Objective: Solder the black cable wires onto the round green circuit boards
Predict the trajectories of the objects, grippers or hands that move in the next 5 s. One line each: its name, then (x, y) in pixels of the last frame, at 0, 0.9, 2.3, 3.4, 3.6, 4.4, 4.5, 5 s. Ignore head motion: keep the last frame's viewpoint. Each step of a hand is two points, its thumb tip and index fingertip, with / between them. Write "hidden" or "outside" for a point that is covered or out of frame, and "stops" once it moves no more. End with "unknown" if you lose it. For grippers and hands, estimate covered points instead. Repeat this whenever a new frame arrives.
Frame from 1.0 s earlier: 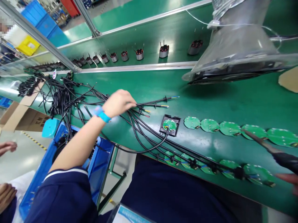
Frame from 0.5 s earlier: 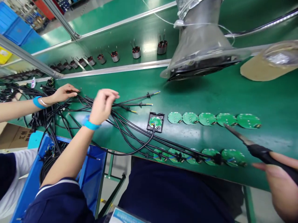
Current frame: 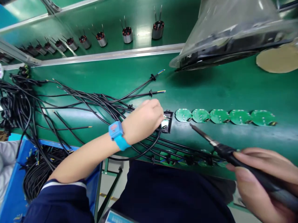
soldering iron: hidden (187, 158) (190, 158) (195, 160) (196, 157) (185, 155) stops

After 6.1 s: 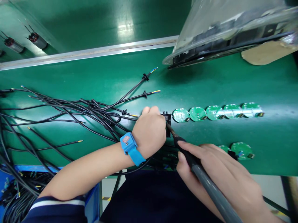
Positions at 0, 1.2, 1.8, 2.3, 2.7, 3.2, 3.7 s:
soldering iron: (198, 170) (197, 170) (204, 174) (199, 172) (207, 175) (191, 176) (187, 177)
right hand: (181, 155)/(180, 145) (181, 157)/(179, 146) (189, 160)/(189, 148) (182, 158)/(183, 145) (193, 166)/(191, 152) (178, 162)/(179, 152) (173, 160)/(176, 150)

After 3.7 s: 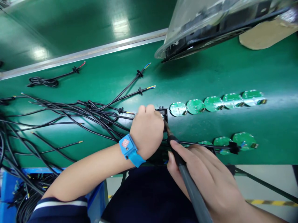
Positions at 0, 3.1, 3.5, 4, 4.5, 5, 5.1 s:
soldering iron: (184, 170) (244, 159) (207, 150) (233, 152) (224, 175) (190, 171) (190, 171)
thin solder wire: hidden (96, 87) (120, 82) (121, 79) (129, 83) (132, 77) (132, 76)
left hand: (161, 119)/(155, 124) (162, 152)/(163, 149) (177, 146)/(185, 110) (183, 150)/(176, 142) (157, 117)/(151, 120) (158, 115)/(153, 118) (158, 115)/(153, 117)
right hand: (170, 155)/(172, 145) (221, 153)/(211, 146) (184, 143)/(183, 134) (198, 141)/(197, 144) (199, 159)/(205, 164) (174, 154)/(178, 155) (173, 154)/(177, 155)

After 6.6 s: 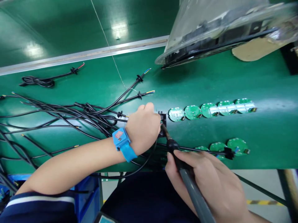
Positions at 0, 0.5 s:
soldering iron: (183, 168) (222, 176)
right hand: (171, 157)/(175, 156) (204, 170)/(216, 175)

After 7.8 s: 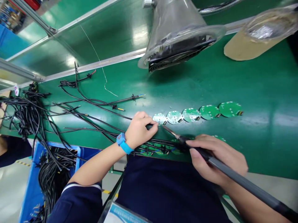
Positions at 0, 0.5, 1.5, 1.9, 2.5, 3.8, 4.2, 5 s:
soldering iron: (207, 157) (203, 157) (194, 158) (190, 158) (198, 152) (236, 148) (230, 163) (218, 162)
black cable: (100, 103) (100, 103) (100, 103) (100, 103) (100, 103) (100, 103) (112, 105) (113, 104)
left hand: (157, 123)/(157, 126) (157, 123)/(156, 126) (156, 123)/(156, 126) (156, 122)/(156, 125) (156, 121)/(158, 124) (143, 94)/(144, 95) (171, 120)/(169, 125) (174, 118)/(167, 123)
right hand: (191, 146)/(188, 145) (186, 147)/(182, 144) (180, 146)/(176, 142) (176, 147)/(174, 143) (183, 141)/(179, 138) (219, 139)/(218, 136) (210, 151)/(206, 148) (201, 150)/(198, 149)

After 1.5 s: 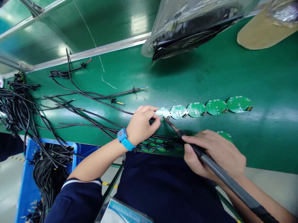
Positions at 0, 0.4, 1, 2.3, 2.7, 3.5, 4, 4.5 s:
soldering iron: (203, 156) (198, 156) (207, 150) (248, 145) (240, 161) (227, 160) (225, 156) (226, 157)
black cable: (98, 98) (98, 98) (98, 98) (97, 96) (111, 98) stops
left hand: (159, 118)/(158, 121) (159, 117)/(158, 121) (159, 116)/(161, 119) (145, 86)/(145, 87) (175, 114)/(172, 120) (178, 113)/(171, 117) stops
right hand: (186, 143)/(182, 139) (182, 143)/(180, 140) (189, 138)/(186, 134) (228, 136)/(230, 133) (218, 148)/(215, 145) (207, 147)/(206, 146) (206, 143)/(203, 141) (207, 142)/(204, 140)

